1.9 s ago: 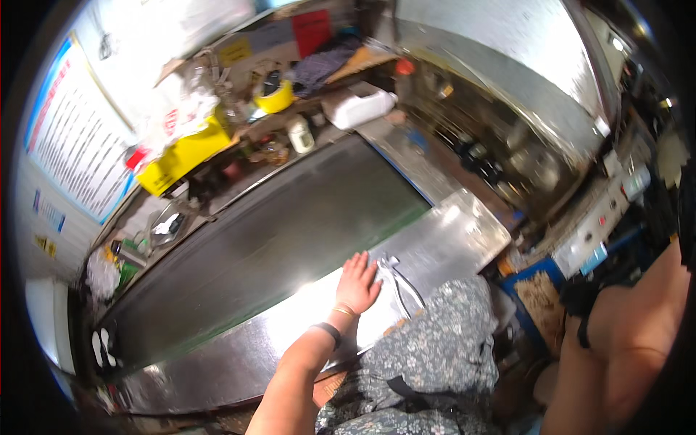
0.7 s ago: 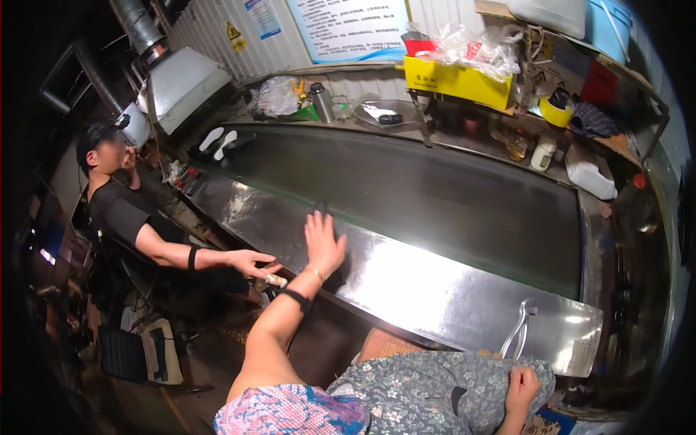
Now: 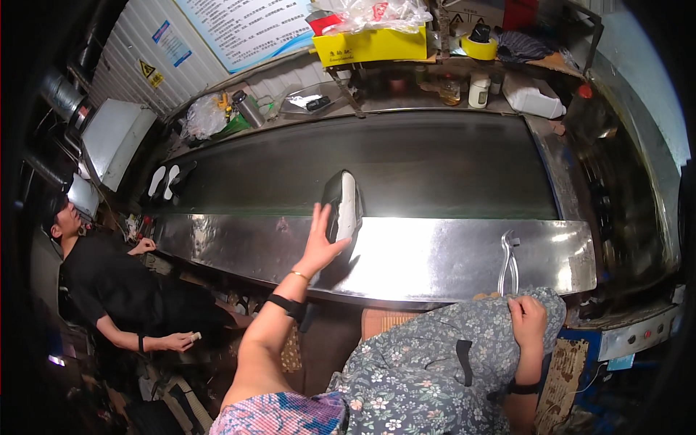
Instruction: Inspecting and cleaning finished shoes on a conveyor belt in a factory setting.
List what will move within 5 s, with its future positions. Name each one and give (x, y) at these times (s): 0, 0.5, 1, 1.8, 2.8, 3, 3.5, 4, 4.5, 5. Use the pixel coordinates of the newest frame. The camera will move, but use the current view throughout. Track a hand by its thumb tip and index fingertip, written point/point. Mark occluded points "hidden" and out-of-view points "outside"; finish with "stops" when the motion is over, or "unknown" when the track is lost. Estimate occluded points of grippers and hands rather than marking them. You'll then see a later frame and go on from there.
black leather shoe with white insole: (343, 212) (491, 272) (525, 363) (514, 358) (515, 339) (513, 331) (518, 347) (520, 351) (522, 348) (529, 344)
left hand: (344, 244)/(329, 210) (456, 315)/(452, 264) (548, 345)/(562, 296) (542, 333)/(554, 305) (537, 305)/(532, 295) (529, 304)/(525, 295) (543, 295)/(550, 298) (552, 312)/(552, 309) stops
right hand: (512, 302)/(517, 307) (555, 277)/(556, 258) (553, 338)/(562, 311) (542, 352)/(529, 344) (521, 345)/(536, 337) (520, 341)/(540, 334) (519, 359)/(542, 346) (566, 313)/(553, 296) (554, 315)/(549, 306) (562, 315)/(555, 301)

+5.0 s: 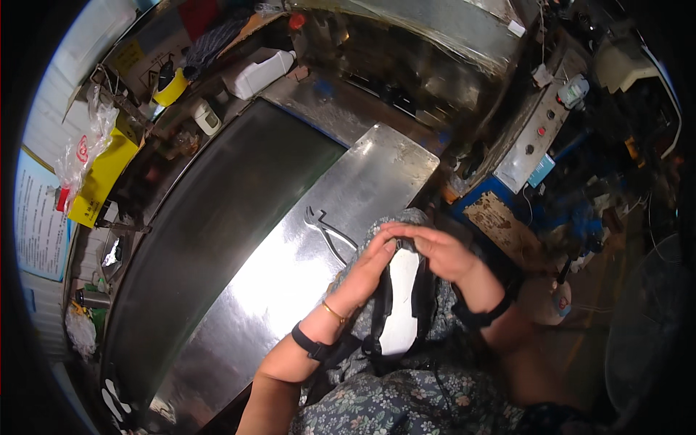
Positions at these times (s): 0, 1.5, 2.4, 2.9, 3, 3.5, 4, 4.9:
black leather shoe with white insole: (401, 297) (441, 328) (403, 115) stops
black leather shoe with white insole: hidden (194, 382) (194, 382) (201, 381) (204, 383) (283, 347) (405, 306) (449, 269)
left hand: (395, 248)/(404, 232) (348, 254)/(336, 231) (346, 257)/(334, 232) (180, 353)/(164, 364) (178, 361)/(172, 373) (297, 332)/(292, 292) (398, 307)/(397, 276) (459, 301)/(434, 248)
right hand: (411, 239)/(390, 236) (498, 321)/(497, 297) (384, 259)/(379, 249) (386, 267)/(385, 262) (385, 268)/(383, 262) (372, 199)/(361, 185) (429, 252)/(400, 258) (454, 203)/(447, 202)

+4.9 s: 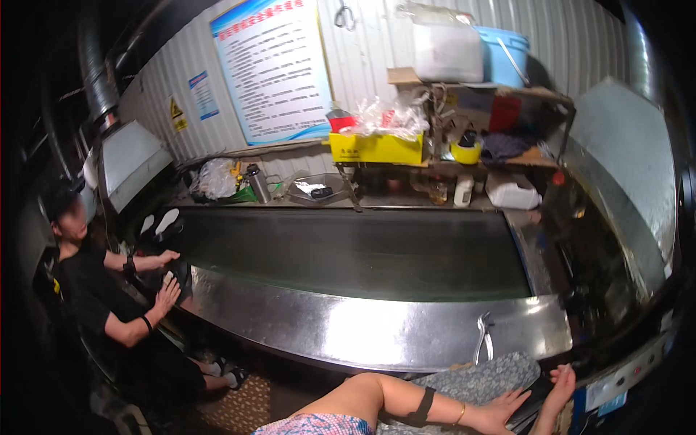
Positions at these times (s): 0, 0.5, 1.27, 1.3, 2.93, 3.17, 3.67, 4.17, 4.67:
black leather shoe with white insole: (530, 405) (498, 418) (514, 400) (515, 399) (515, 392) (517, 398) (522, 394) (534, 381) (525, 388)
left hand: (513, 433)/(529, 389) (523, 383)/(536, 363) (520, 382)/(531, 362) (522, 380)/(531, 361) (491, 368)/(490, 376) (523, 351)/(526, 346) (527, 373)/(530, 367) (529, 364)/(537, 368) (526, 368)/(532, 363)
right hand: (561, 369)/(557, 366) (539, 384)/(547, 369) (505, 417)/(510, 409) (513, 415)/(514, 407) (500, 403)/(521, 395) (492, 414)/(517, 403) (537, 373)/(531, 360) (549, 373)/(536, 361) (534, 374)/(535, 359)

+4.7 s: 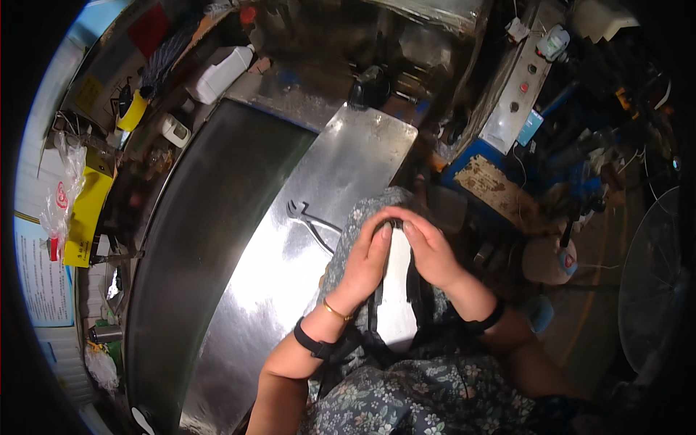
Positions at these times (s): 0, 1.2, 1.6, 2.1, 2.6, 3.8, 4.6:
black leather shoe with white insole: (396, 288) (444, 280) (391, 91) (384, 89) hidden hidden hidden
left hand: (385, 229)/(390, 211) (334, 231)/(326, 214) (334, 231)/(327, 214) (335, 233)/(327, 215) (324, 267)/(314, 249) (280, 316)/(261, 304) (281, 316)/(262, 304)
right hand: (402, 226)/(386, 208) (523, 253)/(491, 250) (387, 105)/(408, 88) (410, 202)/(407, 192) (373, 286)/(368, 282) (348, 244)/(331, 226) (346, 240)/(339, 225)

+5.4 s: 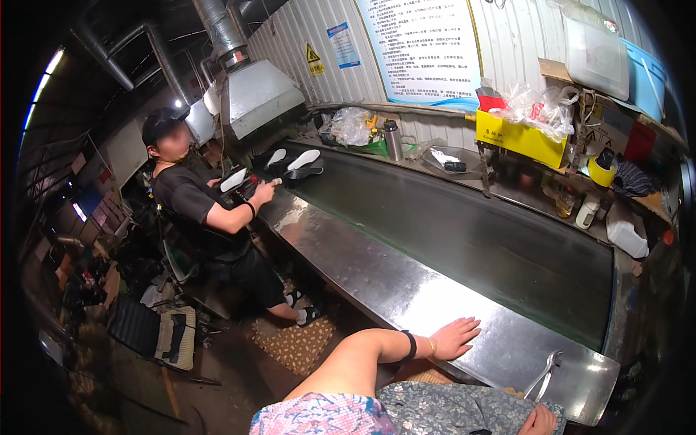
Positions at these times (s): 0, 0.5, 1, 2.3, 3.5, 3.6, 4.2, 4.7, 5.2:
black leather shoe with white insole: (233, 183) (233, 183) (233, 183) (233, 183) (233, 183) (233, 183) (233, 183) (419, 262) (511, 331)
right hand: (536, 411)/(540, 408) (535, 415)/(539, 410) (536, 413)/(540, 410) (535, 414)/(539, 411) (534, 416)/(538, 412) (534, 415)/(538, 412) (532, 419)/(536, 414) (534, 421)/(537, 417) (541, 407)/(552, 396)

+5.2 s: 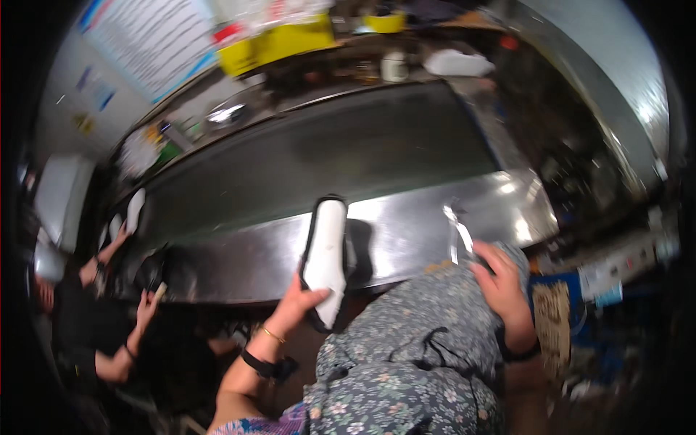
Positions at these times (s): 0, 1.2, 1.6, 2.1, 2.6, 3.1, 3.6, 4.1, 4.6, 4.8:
black leather shoe with white insole: (326, 261) (519, 326) (515, 320) (507, 310) (515, 301) (504, 316) (513, 307) (513, 307) (515, 297) (517, 301)
left hand: (327, 294)/(312, 258) (511, 286)/(511, 262) (502, 290)/(502, 266) (489, 274)/(476, 275) (469, 286)/(468, 277) (519, 243)/(523, 260) (519, 266)/(521, 267) (521, 267)/(528, 267) stops
right hand: (475, 267)/(477, 248) (525, 309)/(513, 302) (498, 307)/(511, 302) (493, 303)/(514, 290) (491, 300)/(519, 286) (545, 289)/(530, 272) (528, 265)/(516, 253) (533, 267)/(517, 258) (531, 261)/(517, 255) (529, 264)/(518, 261)

